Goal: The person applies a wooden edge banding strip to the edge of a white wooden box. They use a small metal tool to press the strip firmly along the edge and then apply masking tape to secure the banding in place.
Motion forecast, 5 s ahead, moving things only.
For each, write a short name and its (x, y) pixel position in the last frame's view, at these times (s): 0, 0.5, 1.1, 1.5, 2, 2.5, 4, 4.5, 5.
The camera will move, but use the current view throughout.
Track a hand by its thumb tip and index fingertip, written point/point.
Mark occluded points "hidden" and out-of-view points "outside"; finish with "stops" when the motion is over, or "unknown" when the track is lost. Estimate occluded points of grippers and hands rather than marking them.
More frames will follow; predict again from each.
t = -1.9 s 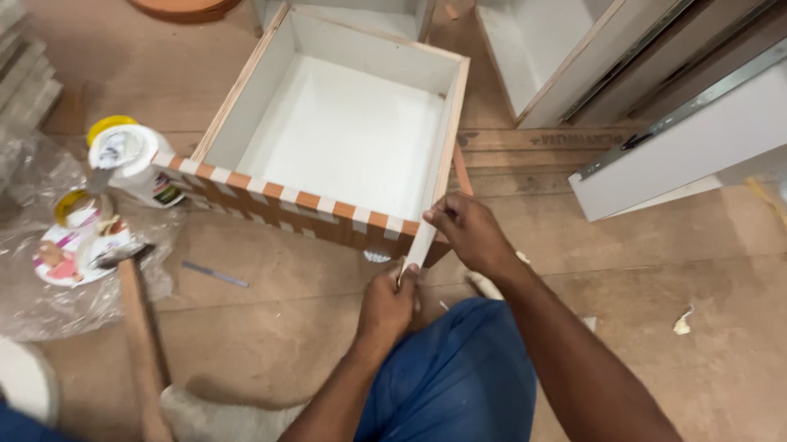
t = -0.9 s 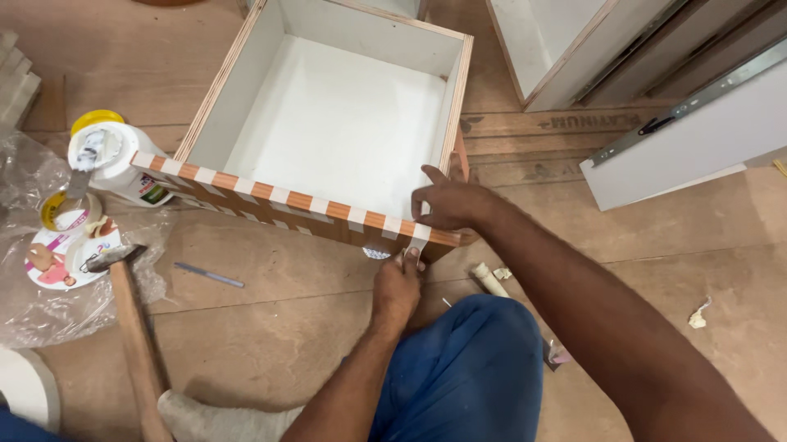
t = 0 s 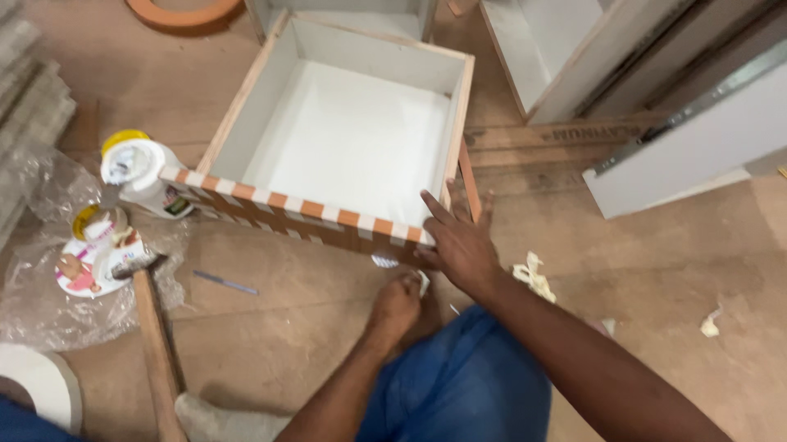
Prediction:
masking tape roll: (418, 284) (448, 286) (444, 268) (442, 270) (443, 271) (448, 278) (449, 276) (441, 266) (445, 263)
left hand: (417, 282)/(419, 285) (460, 301)/(465, 299) (450, 266)/(458, 283) (447, 260)/(452, 271) (447, 259)/(453, 274) (455, 264)/(466, 287) (465, 287)/(466, 296) (447, 264)/(453, 277) (452, 264)/(459, 279)
right hand: (419, 252)/(431, 229) (463, 270)/(467, 269) (456, 222)/(466, 222) (447, 233)/(451, 241) (457, 230)/(452, 229) (469, 256)/(474, 233) (486, 230)/(485, 233) (453, 219)/(461, 225) (453, 217)/(462, 220)

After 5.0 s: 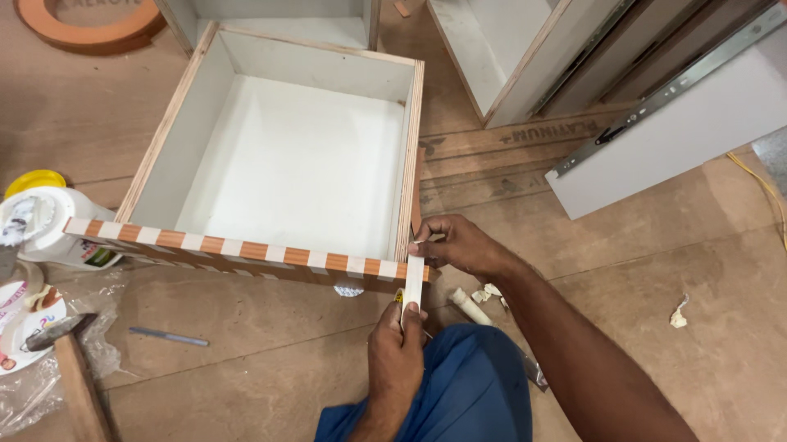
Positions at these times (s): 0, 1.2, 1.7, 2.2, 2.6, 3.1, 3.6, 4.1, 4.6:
masking tape roll: (407, 302) (403, 299) (408, 302) (409, 306) (384, 299) (308, 353) stops
left hand: (414, 304)/(423, 318) (410, 289)/(417, 300) (414, 285)/(421, 305) (407, 289)/(423, 302) (385, 306)/(387, 314) (270, 412)/(266, 397) outside outside (72, 152)/outside
right hand: (411, 250)/(422, 251) (411, 267)/(400, 268) (417, 282)/(421, 264) (405, 288)/(416, 258) (405, 291)/(414, 259) (552, 297)/(541, 276) (768, 409)/(759, 406) (660, 386)/(660, 403) (651, 378)/(641, 406)

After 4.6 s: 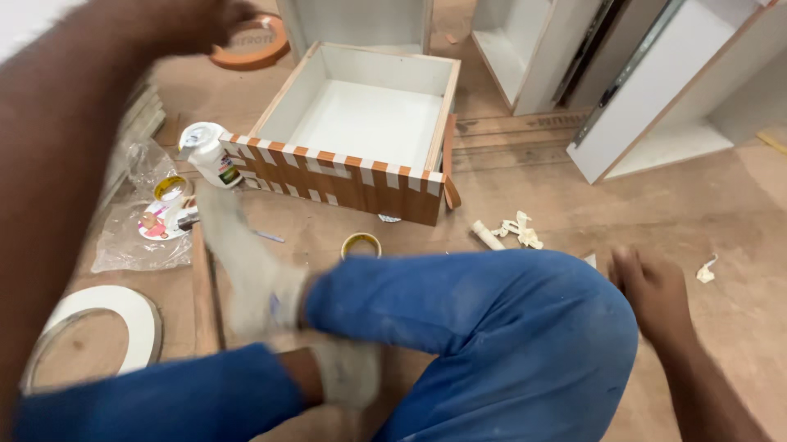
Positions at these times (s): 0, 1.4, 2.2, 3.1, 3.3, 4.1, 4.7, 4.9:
white drawer with wood-grain front: (350, 133) (375, 93) (275, 72) (256, 39) stops
orange wood-grain edge banding strip: (449, 162) (483, 76) outside outside stops
left hand: (255, 28)/(230, 22) (335, 150)/(307, 135) (257, 142)/(243, 137) (328, 228)/(327, 210) (360, 249)/(355, 226) (568, 316)/(566, 296) (443, 245)/(490, 188) (184, 218)/(245, 151)
right hand: (617, 256)/(614, 287) (426, 84)/(452, 73) (174, 27)/outside (678, 365)/(680, 383) (654, 348)/(655, 363) (606, 272)/(604, 283) (655, 228)/(653, 234) (610, 135)/(631, 149)

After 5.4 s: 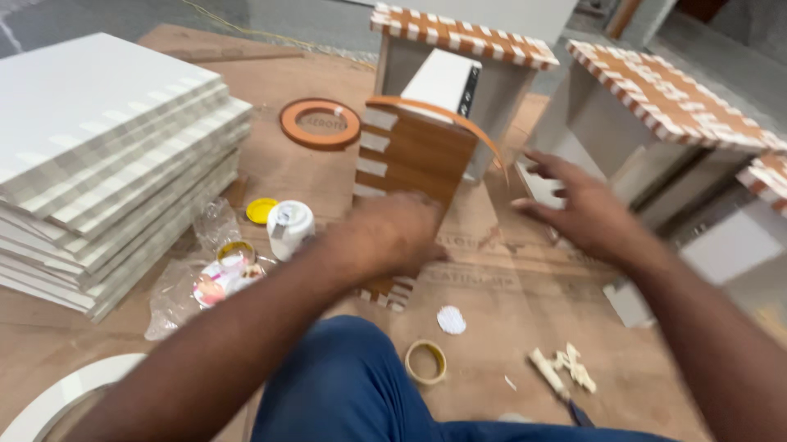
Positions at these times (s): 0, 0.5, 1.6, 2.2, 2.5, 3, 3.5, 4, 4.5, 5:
orange wood-grain edge banding strip: (457, 119) (441, 55) (442, 71) (447, 106) (442, 116) (435, 113) (434, 110) (439, 77) (411, 55) (407, 52)
small metal glue spreader: (279, 230) (279, 230) (279, 230) (282, 215) (274, 228) (268, 225) (255, 242) (325, 213) (378, 137) (365, 134)
left hand: (442, 251)/(423, 215) (446, 160)/(407, 99) (507, 200)/(468, 139) (294, 211)/(273, 206) (269, 226)/(265, 225) (261, 221)/(264, 220) (237, 245)/(243, 245) (291, 224)/(289, 218) (354, 173)/(359, 143) (355, 179)/(365, 147)
right hand: (523, 204)/(536, 160) (484, 56)/(486, 42) (480, 69)/(473, 56) (494, 119)/(490, 100) (489, 126)/(485, 102) (480, 125)/(478, 107) (480, 118)/(474, 99) (486, 77)/(478, 63) (446, 31)/(461, 39) (446, 30)/(455, 39)

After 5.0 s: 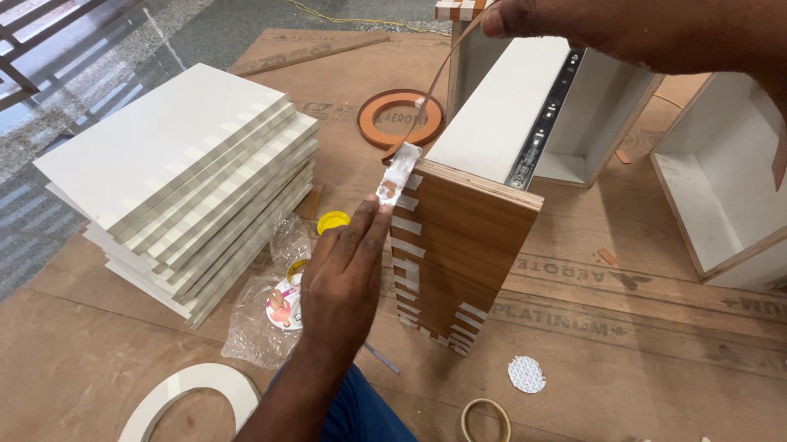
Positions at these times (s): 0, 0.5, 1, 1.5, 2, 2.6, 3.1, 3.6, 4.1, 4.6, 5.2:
orange wood-grain edge banding strip: (443, 66) (443, 74) (429, 76) (430, 72) (441, 71) (441, 67) (443, 71) (442, 75) (445, 79) (452, 64) (446, 69)
small metal glue spreader: (398, 173) (413, 174) (396, 168) (399, 165) (409, 159) (436, 161) (474, 200) (501, 161) (416, 157) (540, 211) (537, 184)
left hand: (377, 242)/(384, 206) (371, 229)/(385, 199) (364, 226)/(374, 189) (368, 220)/(374, 183) (376, 216)/(385, 182) (400, 222)/(408, 187) (403, 268)/(424, 227) (445, 229)/(461, 188) (382, 222)/(390, 187) (460, 279)/(488, 231) (458, 258)/(483, 214)
right hand: (502, 25)/(524, 30) (495, 26)/(500, 28) (474, 11)/(491, 23) (480, 10)/(501, 14) (488, 7)/(502, 21) (481, 27)/(480, 3) (486, 31)/(488, 2) (489, 30)/(484, 8) (501, 37)/(496, 11) (498, 38)/(492, 15) (493, 45)/(486, 19)

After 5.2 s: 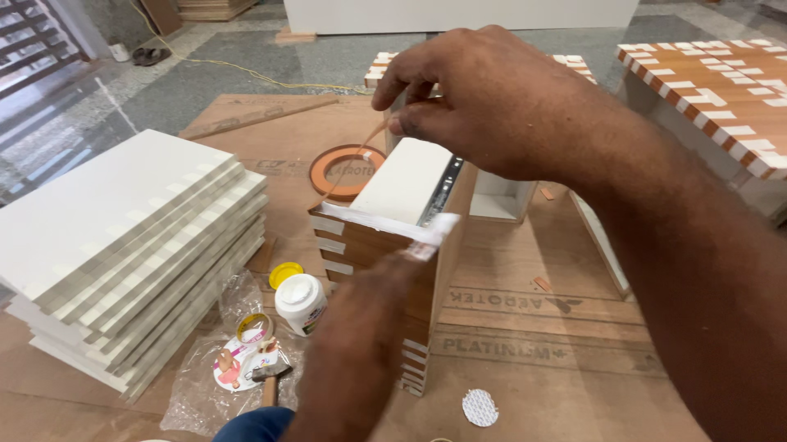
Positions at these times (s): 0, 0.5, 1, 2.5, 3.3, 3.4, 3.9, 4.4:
orange wood-grain edge banding strip: (363, 145) (359, 148) (357, 149) (355, 153) (361, 142) (358, 142) (368, 152) (386, 146)
small metal glue spreader: (432, 237) (357, 240) (344, 214) (426, 256) (382, 228) (425, 230) (372, 229) (479, 251)
left hand: (390, 302)/(407, 261) (323, 294)/(333, 263) (326, 260)/(330, 233) (378, 319)/(394, 271) (361, 272)/(370, 246) (391, 286)/(406, 254) (355, 284)/(363, 248) (432, 314)/(459, 273)
right hand: (396, 128)/(392, 106) (395, 111)/(394, 92) (391, 107)/(391, 91) (392, 113)/(391, 93) (397, 109)/(387, 93) (397, 108)/(386, 94) (413, 118)/(390, 107) (427, 124)/(406, 114)

